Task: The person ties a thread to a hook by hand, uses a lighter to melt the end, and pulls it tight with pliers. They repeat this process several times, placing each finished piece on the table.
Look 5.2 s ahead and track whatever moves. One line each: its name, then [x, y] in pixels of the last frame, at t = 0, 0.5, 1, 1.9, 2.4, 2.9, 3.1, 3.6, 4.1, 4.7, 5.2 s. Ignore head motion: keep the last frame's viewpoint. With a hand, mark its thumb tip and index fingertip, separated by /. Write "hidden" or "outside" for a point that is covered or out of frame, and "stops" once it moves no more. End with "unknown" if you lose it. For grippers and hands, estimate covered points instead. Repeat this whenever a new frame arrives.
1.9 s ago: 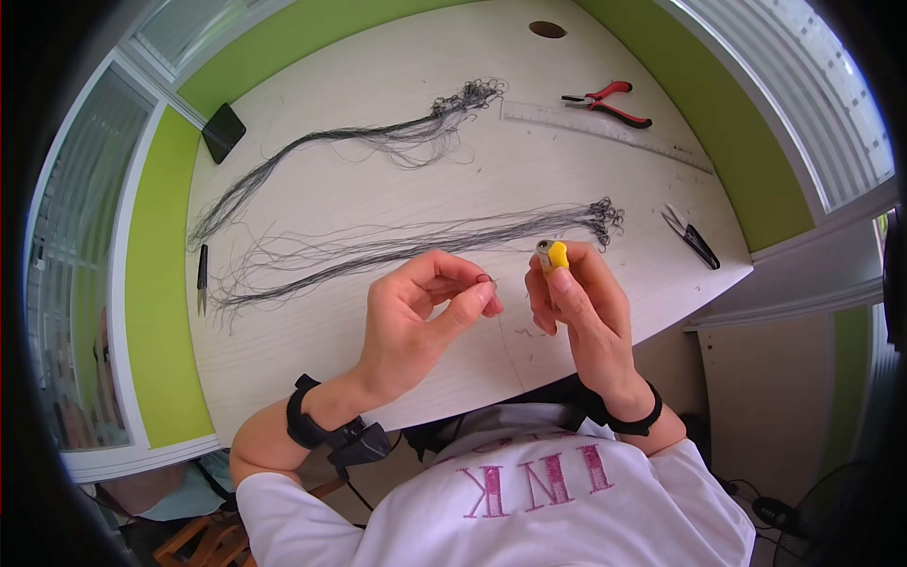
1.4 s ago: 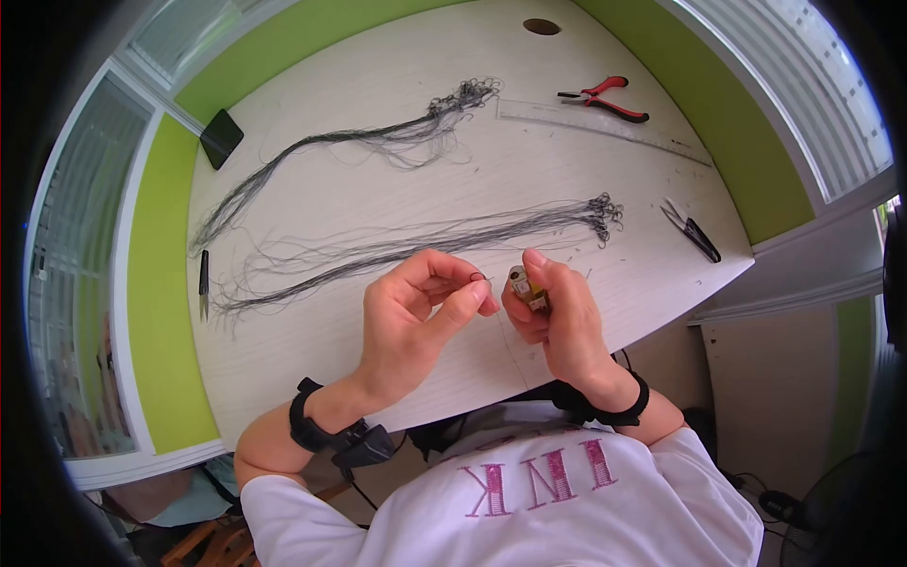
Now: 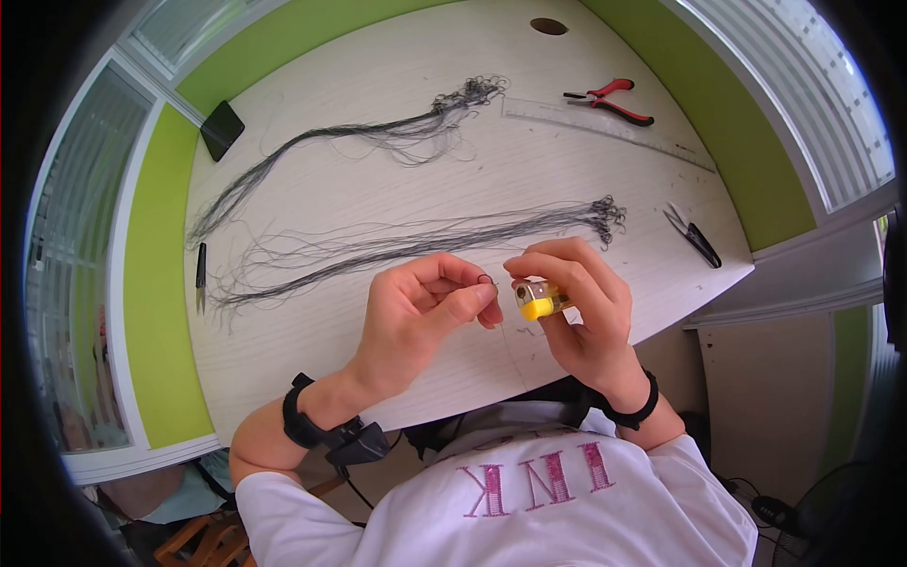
yellow lighter: [543, 299] [531, 319] [551, 314] [545, 295] [547, 293] [554, 304] [549, 319] [568, 294] [549, 297] stops
fishing hook with black thread: [486, 281] [494, 294] [496, 294] [504, 303] [500, 296] [511, 307] [510, 319] [518, 299] [509, 307] stops
left hand: [483, 293]/[489, 289] [490, 305]/[496, 299] [489, 304]/[492, 301] [496, 315]/[491, 306] [495, 310]/[491, 299] [502, 315]/[518, 316] [501, 322]/[516, 332] [485, 285]/[501, 302] [492, 298]/[501, 305] [502, 313]/[504, 303] [501, 313]/[501, 306]
right hand: [531, 292]/[527, 264] [512, 312]/[520, 283] [535, 306]/[521, 282] [525, 308]/[516, 294] [521, 306]/[517, 287] [546, 308]/[522, 286] [541, 320]/[519, 305] [543, 312]/[538, 299] [532, 316]/[534, 305] stops

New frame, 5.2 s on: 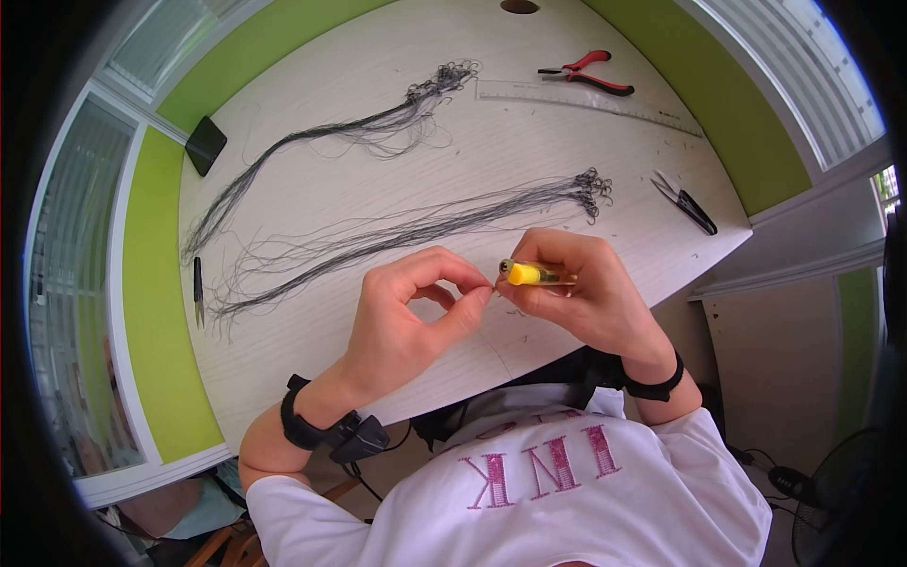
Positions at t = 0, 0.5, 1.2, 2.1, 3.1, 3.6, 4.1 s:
yellow lighter: [534, 274] [530, 278] [544, 267] [626, 180] [622, 187] [632, 183] [632, 184]
fishing hook with black thread: [495, 288] [492, 289] [502, 284] [602, 186] [595, 186] hidden hidden
left hand: [483, 296]/[482, 289] [480, 298]/[481, 290] [482, 289]/[483, 280] [244, 263]/[251, 285] [257, 277]/[253, 275] [291, 153]/[283, 155] [405, 83]/[394, 86]
right hand: [517, 295]/[523, 285] [516, 296]/[519, 288] [520, 284]/[520, 283] [614, 183]/[621, 189] [609, 192]/[611, 178] [612, 181]/[618, 174] [618, 188]/[622, 174]

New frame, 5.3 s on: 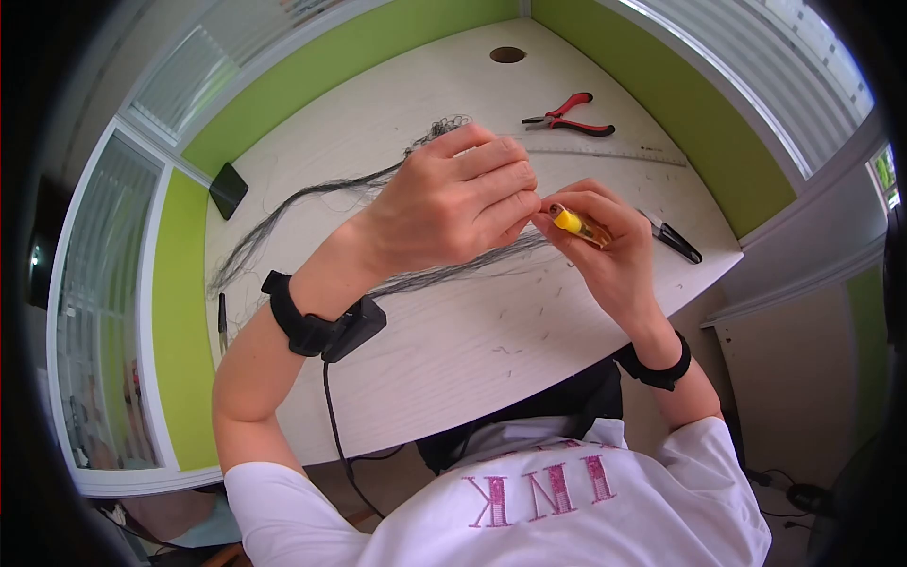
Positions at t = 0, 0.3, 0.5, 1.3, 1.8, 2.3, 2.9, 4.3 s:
yellow lighter: [578, 225] [640, 214] [780, 241] [567, 287] [568, 284] [573, 269] [551, 293] [550, 270]
fishing hook with black thread: [536, 214] [591, 198] [757, 200] [514, 297] [511, 293] [502, 282] stops
left hand: [520, 205]/[522, 200] [481, 229]/[492, 202] [384, 198]/[392, 188] [445, 313]/[460, 304] [494, 292]/[513, 287] [483, 297]/[484, 289] [487, 302]/[487, 292] [487, 296]/[489, 274]
right hand: [545, 227]/[545, 206] [603, 212]/[600, 200] [755, 218]/[746, 199] [517, 302]/[501, 297] [522, 291]/[505, 283] [518, 286]/[508, 269] [512, 295]/[500, 272] [512, 281]/[519, 283]

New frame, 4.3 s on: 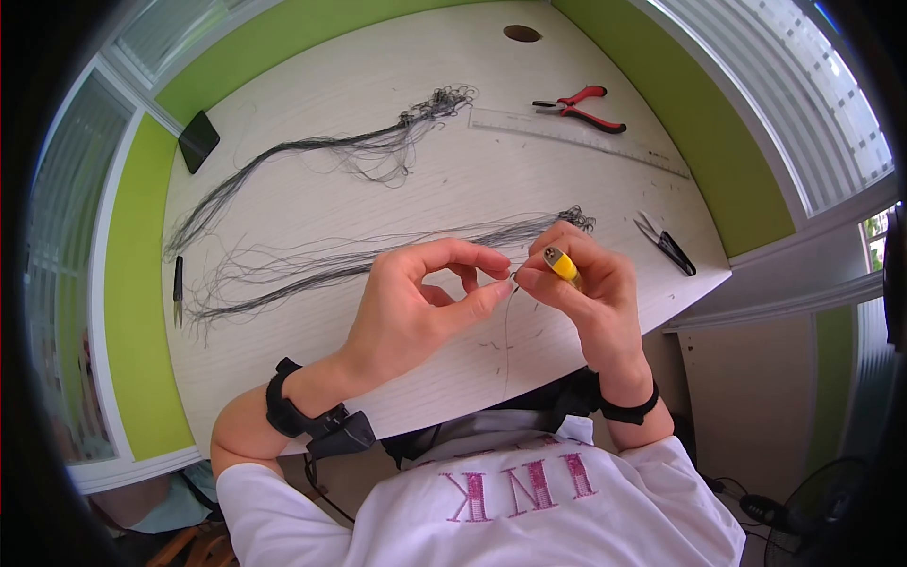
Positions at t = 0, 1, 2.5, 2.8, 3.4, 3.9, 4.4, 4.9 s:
yellow lighter: [564, 268] [571, 279] [623, 320] stops
black thread snips: [666, 244] [666, 244] [525, 310] [517, 310] [520, 291] stops
fishing hook with black thread: [513, 278] [494, 263] [492, 258] [491, 260] [496, 255] stops
left hand: [496, 291]/[500, 265] [489, 278]/[492, 272] [483, 266]/[489, 261] [482, 271]/[488, 265] [485, 272]/[496, 263] [483, 272]/[494, 261] [480, 264]/[492, 259] unknown
right hand: [527, 277]/[533, 279] [537, 293]/[543, 275] [546, 296]/[507, 327] [532, 288]/[508, 333] [535, 284]/[513, 325] stops

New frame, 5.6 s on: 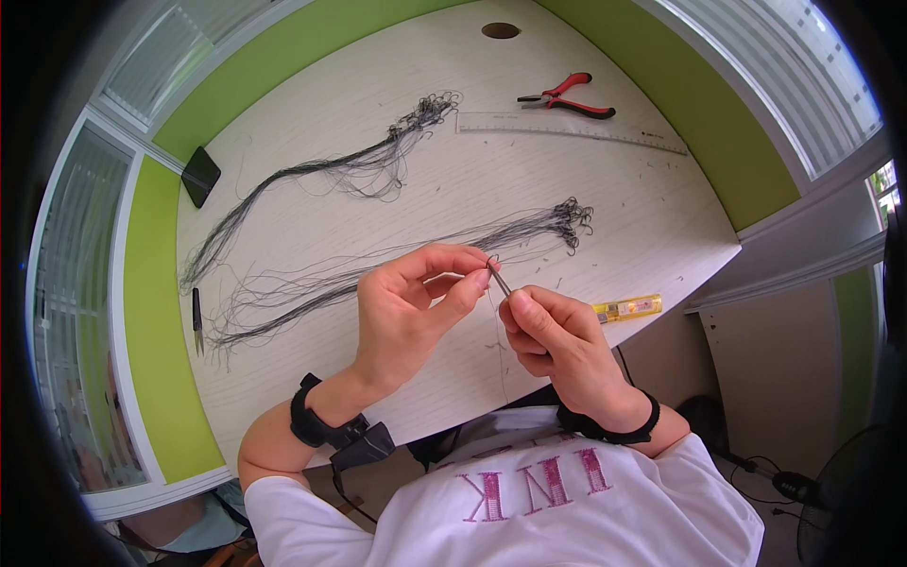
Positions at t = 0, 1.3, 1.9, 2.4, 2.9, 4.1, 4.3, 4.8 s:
black thread snips: [512, 296] hidden [513, 313] [511, 315] [510, 320] stops
fishing hook with black thread: [492, 264] [484, 285] [487, 285] [481, 287] stops
left hand: [475, 279]/[484, 263] [473, 304]/[489, 286] [476, 301]/[488, 292] [473, 304]/[476, 301] [470, 307]/[476, 305] [468, 301]/[481, 297] stops

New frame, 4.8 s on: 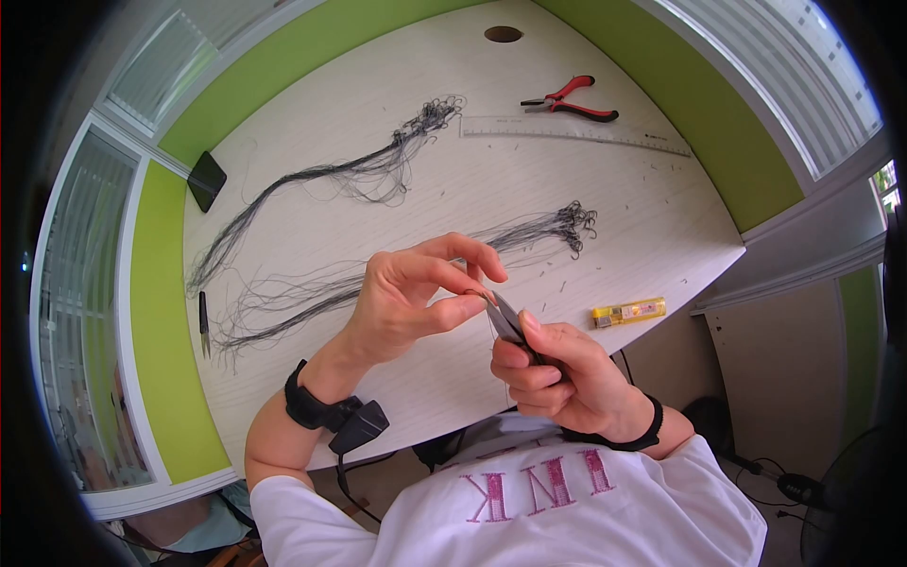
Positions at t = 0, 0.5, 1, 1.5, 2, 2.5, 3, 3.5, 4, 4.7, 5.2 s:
black thread snips: [514, 329] [512, 329] [510, 331] [511, 332] [513, 330] [517, 324] [522, 318] [667, 224] [618, 256] [529, 312] [532, 311]
left hand: [476, 310]/[485, 303] [477, 309]/[484, 304] [479, 314]/[480, 317] [478, 315]/[477, 318] [479, 314]/[478, 317] [481, 313]/[476, 315] [480, 315]/[477, 316] [490, 297]/[503, 290] [491, 304]/[504, 299] [483, 302]/[479, 306] [481, 305]/[482, 308]

